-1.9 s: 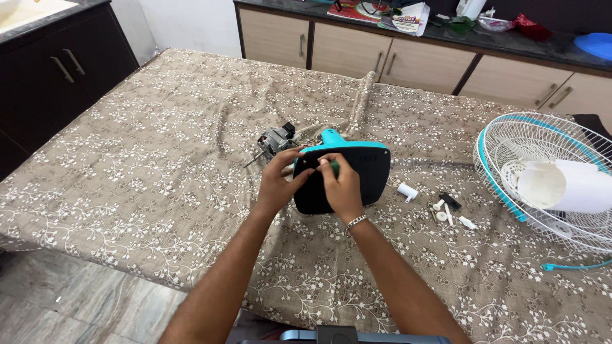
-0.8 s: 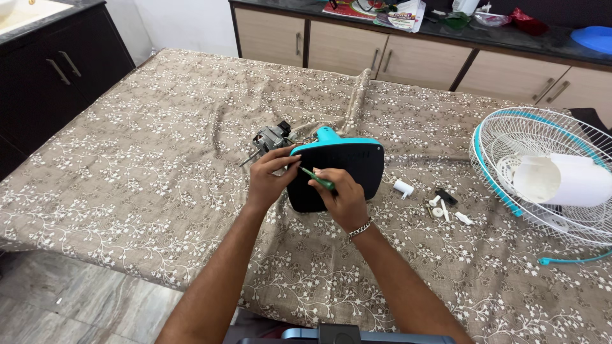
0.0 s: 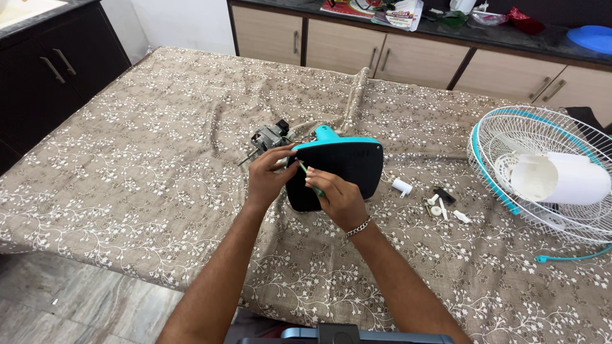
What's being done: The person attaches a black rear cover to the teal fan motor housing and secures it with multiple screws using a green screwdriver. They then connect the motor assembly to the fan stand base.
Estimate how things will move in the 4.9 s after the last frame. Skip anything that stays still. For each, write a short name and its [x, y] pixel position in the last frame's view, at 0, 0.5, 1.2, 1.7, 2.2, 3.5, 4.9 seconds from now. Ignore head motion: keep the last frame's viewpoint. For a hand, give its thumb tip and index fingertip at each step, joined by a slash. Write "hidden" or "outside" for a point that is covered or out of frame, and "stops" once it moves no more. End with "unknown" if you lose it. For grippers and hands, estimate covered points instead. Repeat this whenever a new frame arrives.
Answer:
green screwdriver: [312, 179] [311, 179] [299, 175] [298, 171] [294, 170] [300, 176] [298, 171]
right hand: [308, 187]/[310, 179] [307, 186]/[310, 180] [297, 188]/[286, 182] [293, 192]/[289, 181] [292, 195]/[285, 184] [297, 188]/[287, 180] [304, 191]/[287, 185]

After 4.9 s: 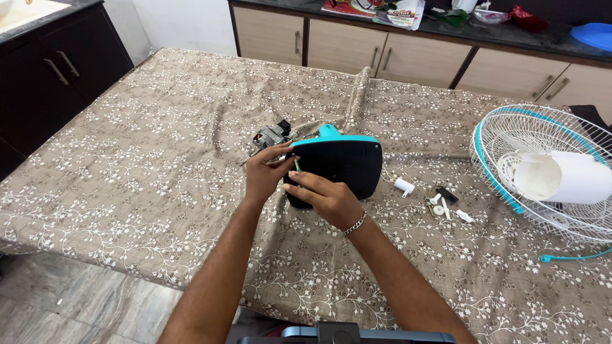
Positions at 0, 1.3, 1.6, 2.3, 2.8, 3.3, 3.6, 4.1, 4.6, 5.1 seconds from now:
right hand: [305, 189]/[287, 184] [297, 181]/[285, 171] [292, 183]/[278, 180] [297, 181]/[296, 177] [305, 178]/[313, 172] [303, 177]/[308, 180] [303, 173]/[309, 164] [301, 169]/[308, 168] [298, 173]/[304, 165] [310, 176]/[295, 159]

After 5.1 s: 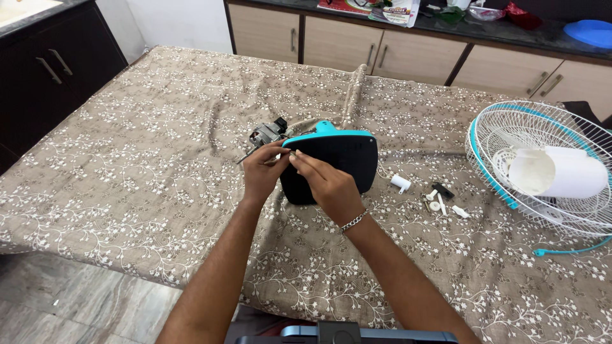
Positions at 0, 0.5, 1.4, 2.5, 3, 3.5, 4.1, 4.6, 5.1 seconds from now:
left hand: [287, 154]/[287, 147] [293, 153]/[287, 133] [291, 153]/[288, 138] stops
right hand: [308, 172]/[292, 155] [302, 180]/[284, 169] [302, 179]/[292, 173] [297, 180]/[284, 172] [289, 181]/[278, 175] [289, 182]/[277, 174] [294, 181]/[291, 178] [292, 175]/[293, 173] [301, 169]/[291, 161]

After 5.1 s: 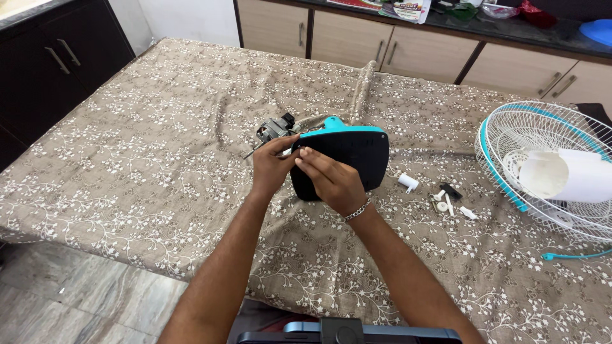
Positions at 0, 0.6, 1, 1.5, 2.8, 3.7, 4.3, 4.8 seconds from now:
teal fan base with black cover: [340, 163] [339, 162] [338, 161] [339, 162] [335, 165] [332, 165] [333, 134] [321, 132]
green screwdriver: [299, 156] [299, 156] [300, 156] [299, 157] [432, 210] [423, 209] [400, 197] [341, 193]
small silver screw: hidden hidden [296, 146] [297, 146] hidden [293, 141] [283, 138] [270, 146]
left hand: [300, 149]/[298, 134] [300, 149]/[297, 134] [299, 148]/[295, 134] [299, 148]/[296, 134] [297, 138]/[296, 130] [309, 178]/[300, 168] [314, 166]/[313, 161] [304, 167]/[307, 162]
right hand: [308, 166]/[298, 158] [303, 175]/[294, 167] [303, 172]/[298, 167] [295, 174]/[299, 169] [417, 216]/[420, 211] [420, 211]/[421, 211] [385, 195]/[386, 196] [330, 188]/[325, 188]

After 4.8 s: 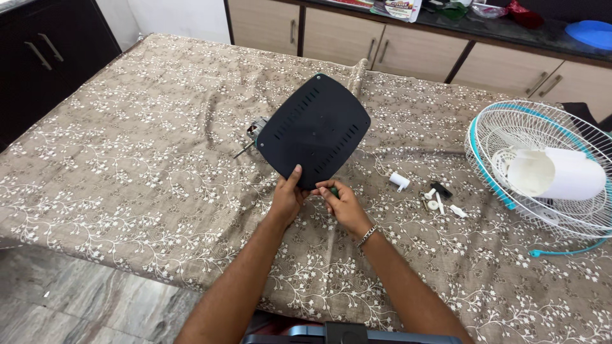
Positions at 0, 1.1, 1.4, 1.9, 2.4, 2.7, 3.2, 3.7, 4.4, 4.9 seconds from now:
green screwdriver: [334, 193] [330, 196] [331, 198] [330, 196] [340, 186] [359, 183] [359, 213] [343, 198] [344, 188] [340, 191]
small silver screw: [261, 145] [272, 144] [268, 142] [273, 142] [268, 142] stops
left hand: [296, 167]/[299, 162] [303, 171]/[301, 159] [300, 168]/[300, 162] [304, 170]/[304, 160] [301, 168]/[300, 160] [306, 174]/[302, 163] [306, 174]/[306, 164] [305, 174]/[303, 163] [310, 175]/[305, 165] [310, 175]/[306, 163]
right hand: [322, 189]/[317, 188] [317, 192]/[319, 193] [316, 193]/[315, 184] [311, 195]/[318, 186] [323, 184]/[331, 176] [350, 179]/[346, 167] [390, 173]/[374, 183] [333, 196]/[335, 195] [337, 189]/[336, 183] [332, 191]/[333, 185]

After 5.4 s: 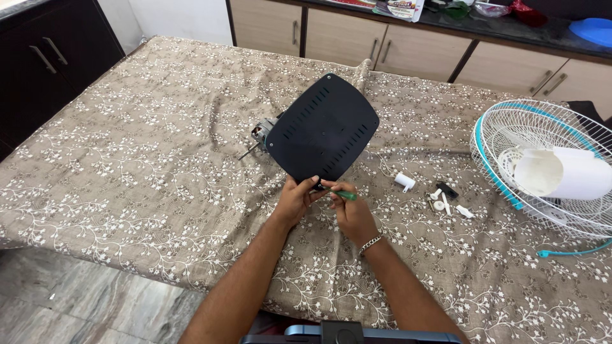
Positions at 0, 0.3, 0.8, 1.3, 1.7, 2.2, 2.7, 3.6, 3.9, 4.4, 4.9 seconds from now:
green screwdriver: [341, 193] [335, 193] [328, 189] [322, 191] [329, 190] [334, 191] [333, 190] [323, 189] [328, 189] [329, 192] [320, 190]
right hand: [332, 195]/[333, 185] [327, 196]/[330, 184] [326, 194]/[330, 178] [318, 198]/[314, 187] [316, 198]/[316, 185] [323, 196]/[322, 187] [322, 196]/[319, 189] [327, 196]/[324, 184] [330, 194]/[328, 180] [321, 198]/[318, 189] [313, 203]/[313, 196]

